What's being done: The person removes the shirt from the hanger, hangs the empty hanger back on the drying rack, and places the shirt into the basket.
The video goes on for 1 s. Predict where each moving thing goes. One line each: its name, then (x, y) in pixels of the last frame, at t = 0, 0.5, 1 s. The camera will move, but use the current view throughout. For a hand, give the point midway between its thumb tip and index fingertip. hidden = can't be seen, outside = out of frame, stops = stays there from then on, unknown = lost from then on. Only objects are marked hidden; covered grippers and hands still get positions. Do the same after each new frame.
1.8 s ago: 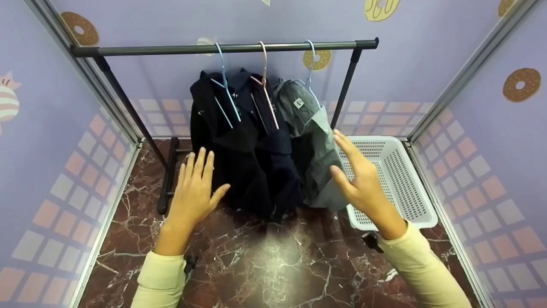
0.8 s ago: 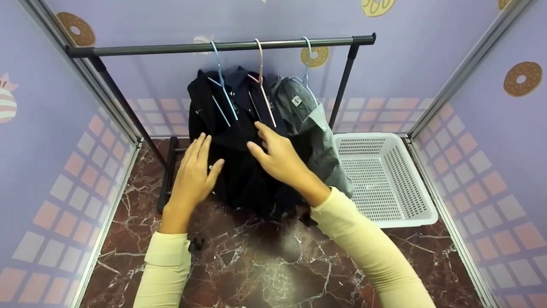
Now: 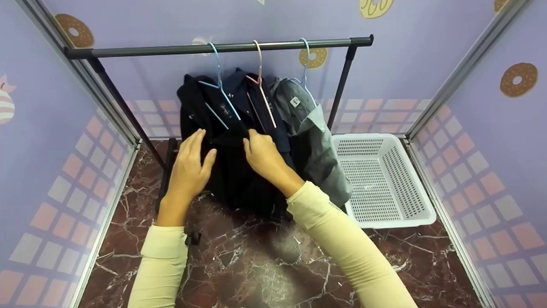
left hand: (207, 137) (206, 123) (197, 108)
right hand: (243, 135) (248, 133) (257, 127)

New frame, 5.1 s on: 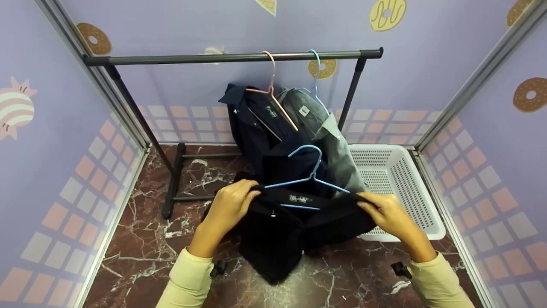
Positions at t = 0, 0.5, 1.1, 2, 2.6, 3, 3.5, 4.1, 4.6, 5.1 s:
black shirt: (287, 228) (286, 227) (281, 227) (278, 226) (277, 225) (273, 223) (272, 221) (271, 223) stops
blue clothes hanger: (309, 187) (309, 186) (307, 185) (297, 185) (292, 184) (282, 182) (275, 179) (275, 179) (280, 179) (287, 180)
left hand: (256, 185) (260, 182) (276, 176) (289, 173) (282, 171) (272, 167) (264, 166) (264, 165) (269, 166) (277, 167)
right hand: (354, 196) (353, 196) (348, 196) (339, 196) (333, 194) (334, 193) (344, 193) (342, 205) (341, 202) (339, 195)

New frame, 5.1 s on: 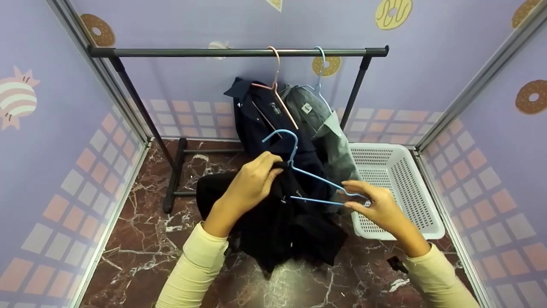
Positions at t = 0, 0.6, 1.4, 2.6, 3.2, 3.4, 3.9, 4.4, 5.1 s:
black shirt: (272, 221) (274, 222) (273, 224) (273, 228) stops
blue clothes hanger: (289, 176) (293, 176) (310, 175) (341, 175) (345, 169) (342, 167) (328, 173) (320, 174) (324, 165)
left hand: (279, 163) (284, 162) (275, 164) (258, 170) (269, 188) (272, 191) (271, 198) (276, 206) (261, 190)
right hand: (341, 192) (333, 193) (349, 193) (384, 197) (385, 195) (379, 193) (365, 195) (358, 197) (358, 193)

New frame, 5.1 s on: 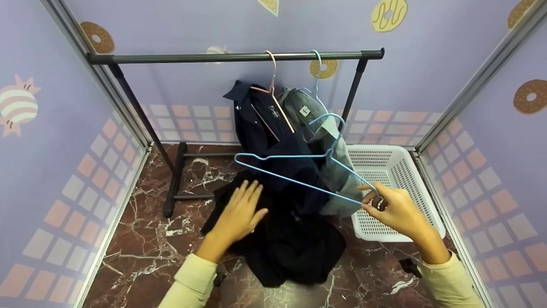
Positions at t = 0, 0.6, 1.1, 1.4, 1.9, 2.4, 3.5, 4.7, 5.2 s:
blue clothes hanger: (322, 168) (323, 169) (322, 172) (321, 176) (320, 176) (310, 174) (270, 120) (217, 107) (206, 107)
left hand: (260, 193) (231, 174) (208, 139) (193, 110) (180, 71) (179, 59) (176, 57) stops
right hand: (357, 195) (358, 195) (359, 198) (360, 200) (359, 201) (351, 199) (315, 158) (255, 136) (246, 144)

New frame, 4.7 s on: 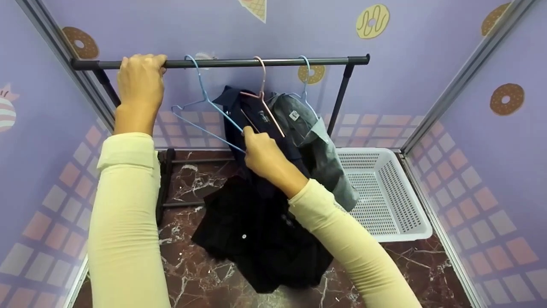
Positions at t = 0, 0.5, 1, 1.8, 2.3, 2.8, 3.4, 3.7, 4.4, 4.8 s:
blue clothes hanger: (208, 113) (197, 113) (191, 111) stops
left hand: (164, 63) (163, 63) (162, 60) (182, 67) (216, 118) (250, 156) (263, 196) (257, 202) (237, 196) (243, 199)
right hand: (246, 141) (237, 149) (233, 164) (264, 181) (288, 197) (294, 221) (303, 232) (302, 231) (296, 236) (300, 230)

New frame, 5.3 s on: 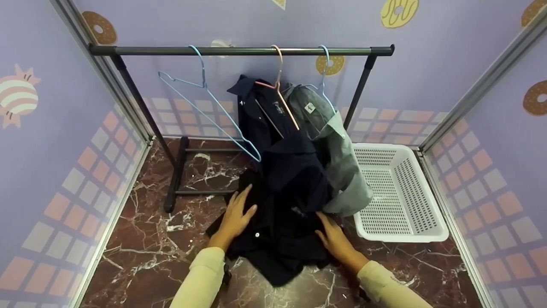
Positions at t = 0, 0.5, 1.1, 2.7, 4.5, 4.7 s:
black shirt: (277, 233) (280, 235) (290, 239) (319, 247) (418, 188) (413, 186)
left hand: (252, 192) (256, 194) (273, 197) (307, 218) (400, 170) (400, 165)

